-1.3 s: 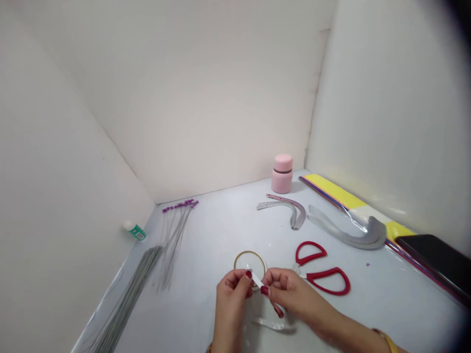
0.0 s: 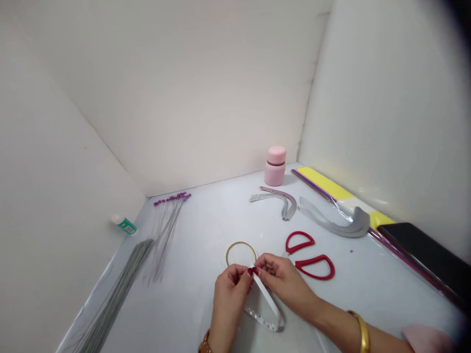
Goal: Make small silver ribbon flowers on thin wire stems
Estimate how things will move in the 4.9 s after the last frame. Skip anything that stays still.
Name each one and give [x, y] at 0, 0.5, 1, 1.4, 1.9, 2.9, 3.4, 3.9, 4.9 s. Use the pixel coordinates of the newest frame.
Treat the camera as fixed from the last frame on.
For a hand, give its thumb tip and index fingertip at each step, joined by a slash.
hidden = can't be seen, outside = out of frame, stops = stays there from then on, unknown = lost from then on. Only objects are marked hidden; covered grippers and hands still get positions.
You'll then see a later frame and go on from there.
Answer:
silver patterned ribbon strip: [269, 301] [266, 284] [257, 280] [255, 286] [261, 285] [263, 281] [270, 295] [274, 300] [251, 271]
left hand: [253, 270]/[252, 279] [240, 260]/[241, 272] [237, 259]/[237, 268] [243, 262]/[242, 266] [247, 266]/[248, 271] [255, 272]/[259, 278] [257, 273]/[259, 279] [249, 265]/[248, 271] [240, 264]/[238, 269]
right hand: [254, 268]/[256, 276] [263, 277]/[251, 281] [257, 265]/[258, 270] [250, 277]/[255, 286] [253, 270]/[257, 279] [258, 267]/[257, 268] [259, 261]/[258, 269] [254, 275]/[257, 282] [257, 279]/[260, 291]

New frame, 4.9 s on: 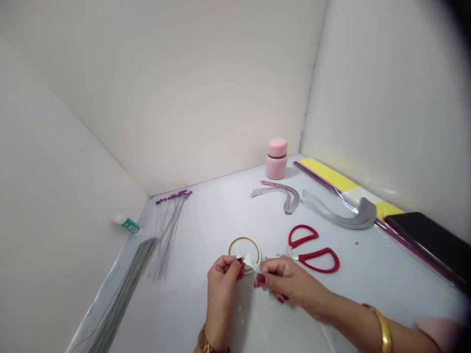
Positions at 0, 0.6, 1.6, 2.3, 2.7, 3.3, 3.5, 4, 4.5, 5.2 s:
silver patterned ribbon strip: [252, 267] [257, 269] [273, 273] [265, 268] [263, 259] [261, 253] [263, 255] [258, 254] [258, 252] [263, 255]
left hand: [242, 260]/[240, 265] [252, 267]/[251, 271] [274, 286]/[270, 289] [266, 271]/[267, 281] [263, 273]/[266, 283] [267, 275]/[269, 283] [265, 275]/[266, 280] [263, 270]/[266, 278] [263, 270]/[264, 270] [259, 276]/[265, 276]
right hand: [257, 275]/[262, 287] [254, 278]/[264, 278] [271, 240]/[275, 251] [264, 250]/[267, 258] [266, 250]/[272, 265] [261, 259]/[268, 272] [262, 261]/[270, 273] [261, 259]/[266, 271] [262, 258]/[267, 270] [262, 257]/[264, 266]

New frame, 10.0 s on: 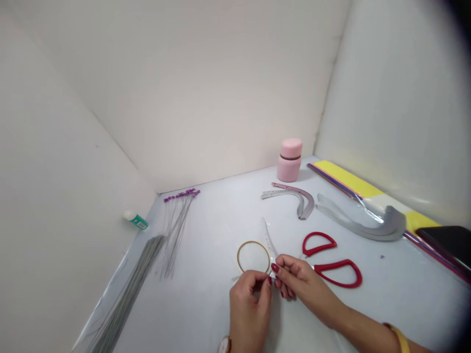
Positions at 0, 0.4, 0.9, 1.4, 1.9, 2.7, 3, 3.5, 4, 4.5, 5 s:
left hand: [265, 279]/[273, 284] [266, 286]/[276, 290] [270, 275]/[269, 281] [270, 279]/[275, 285] [272, 286]/[280, 292] [275, 277]/[274, 284] [270, 272]/[271, 279] [271, 282]/[278, 291] [275, 282]/[283, 292] [272, 273]/[275, 282] [267, 271]/[270, 276]

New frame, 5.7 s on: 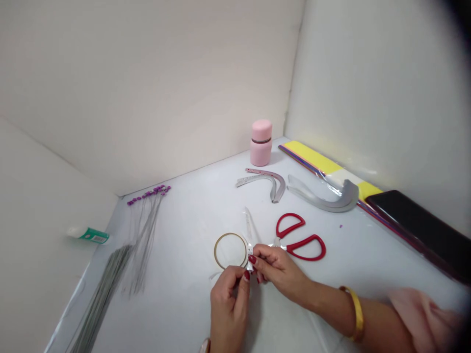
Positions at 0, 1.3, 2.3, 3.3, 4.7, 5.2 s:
silver patterned ribbon strip: [251, 249] [247, 262] [231, 274] [239, 307] [240, 334] [242, 334]
left hand: [247, 275]/[255, 284] [245, 278]/[251, 286] [240, 277]/[246, 290] [247, 309]/[245, 294] [244, 307]/[242, 312] [242, 310]/[241, 307]
right hand: [250, 257]/[256, 271] [247, 274]/[252, 272] [247, 278]/[249, 277] [242, 300]/[249, 306] [243, 304]/[251, 316] [243, 302]/[251, 312]

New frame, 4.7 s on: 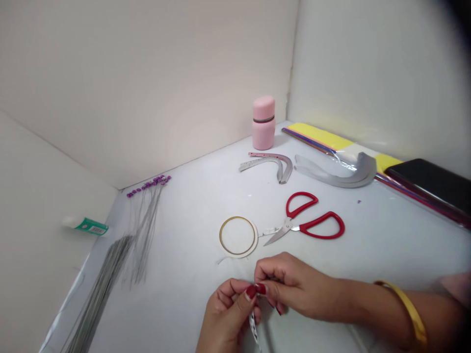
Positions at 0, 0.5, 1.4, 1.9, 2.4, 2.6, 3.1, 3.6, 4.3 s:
silver patterned ribbon strip: [254, 320] [257, 319] [259, 322] [265, 322] [265, 320] [265, 319] [257, 322] [258, 324] [263, 322]
left hand: [257, 288]/[254, 296] [255, 291]/[253, 290] [248, 287]/[247, 292] [254, 292]/[241, 276] [245, 285]/[239, 272] [249, 287]/[243, 279] [258, 290]/[255, 288] [255, 291]/[252, 298] [255, 290]/[250, 301]
right hand: [256, 286]/[265, 299] [255, 283]/[265, 295] [249, 316]/[259, 326] [250, 310]/[268, 321] [249, 304]/[267, 316] [249, 294]/[257, 297] [250, 286]/[259, 294] [253, 286]/[262, 299] [253, 292]/[259, 300]

